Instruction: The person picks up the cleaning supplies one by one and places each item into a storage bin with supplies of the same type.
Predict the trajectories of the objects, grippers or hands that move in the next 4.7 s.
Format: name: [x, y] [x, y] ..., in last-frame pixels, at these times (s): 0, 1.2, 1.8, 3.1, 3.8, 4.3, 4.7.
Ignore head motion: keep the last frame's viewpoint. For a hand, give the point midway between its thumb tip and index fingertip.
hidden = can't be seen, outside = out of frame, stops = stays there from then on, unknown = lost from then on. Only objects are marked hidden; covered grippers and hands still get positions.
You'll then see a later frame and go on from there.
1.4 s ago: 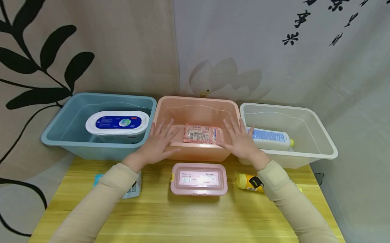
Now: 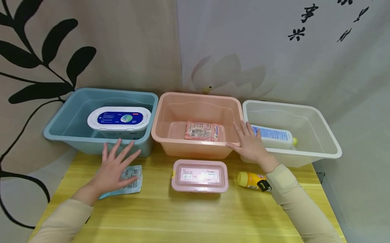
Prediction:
light blue spouted refill pouch: [126, 182] [126, 182] [125, 178] [121, 174] [119, 173] [120, 173] [122, 168]
left hand: [137, 164] [127, 176] [128, 178] [125, 174] [123, 173] [124, 172] [125, 169]

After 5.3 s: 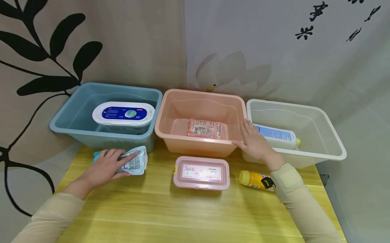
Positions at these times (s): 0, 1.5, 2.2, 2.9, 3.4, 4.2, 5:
light blue spouted refill pouch: [128, 161] [134, 148] [147, 134] [162, 123] [174, 118] [189, 118] [196, 124]
left hand: [131, 164] [138, 151] [150, 139] [164, 127] [177, 122] [193, 121] [197, 127]
right hand: [233, 132] [241, 143] stops

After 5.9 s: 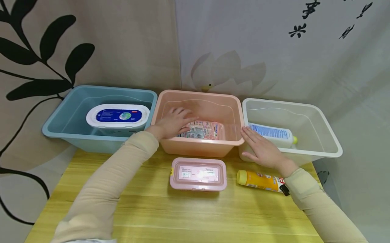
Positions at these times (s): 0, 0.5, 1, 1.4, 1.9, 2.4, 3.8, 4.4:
left hand: [191, 124] [188, 121] [185, 122] [182, 131] [182, 146] [189, 161] [199, 178] [199, 181]

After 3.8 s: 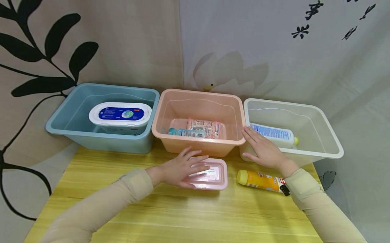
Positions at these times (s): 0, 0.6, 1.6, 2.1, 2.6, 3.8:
pink lidded plastic box: [199, 173] [199, 173] [199, 174] [199, 173] [199, 174] [172, 164]
left hand: [200, 177] [200, 180] [199, 181] [199, 181] [196, 181] [170, 173]

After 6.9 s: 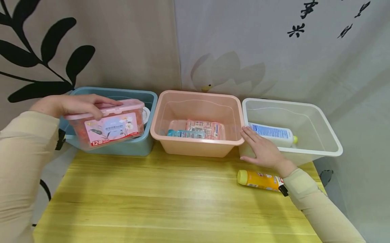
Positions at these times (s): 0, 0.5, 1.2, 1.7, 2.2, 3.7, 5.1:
pink lidded plastic box: [107, 123] [108, 123] [113, 116] [101, 120] [108, 117] [117, 119] [117, 124]
white oval tub with blue label: [146, 115] [146, 115] [147, 106] [142, 108] [144, 106] [111, 104] [111, 105]
left hand: [111, 111] [116, 111] [121, 108] [108, 107] [115, 109] [124, 122] [123, 127]

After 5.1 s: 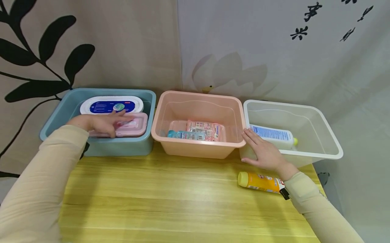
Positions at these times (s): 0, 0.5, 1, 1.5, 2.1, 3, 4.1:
left hand: [123, 128] [125, 125] [139, 113] [152, 114] [161, 126] [163, 134] [164, 134]
right hand: [238, 146] [238, 146] [238, 146] [238, 146] [238, 146] [240, 146] [287, 175]

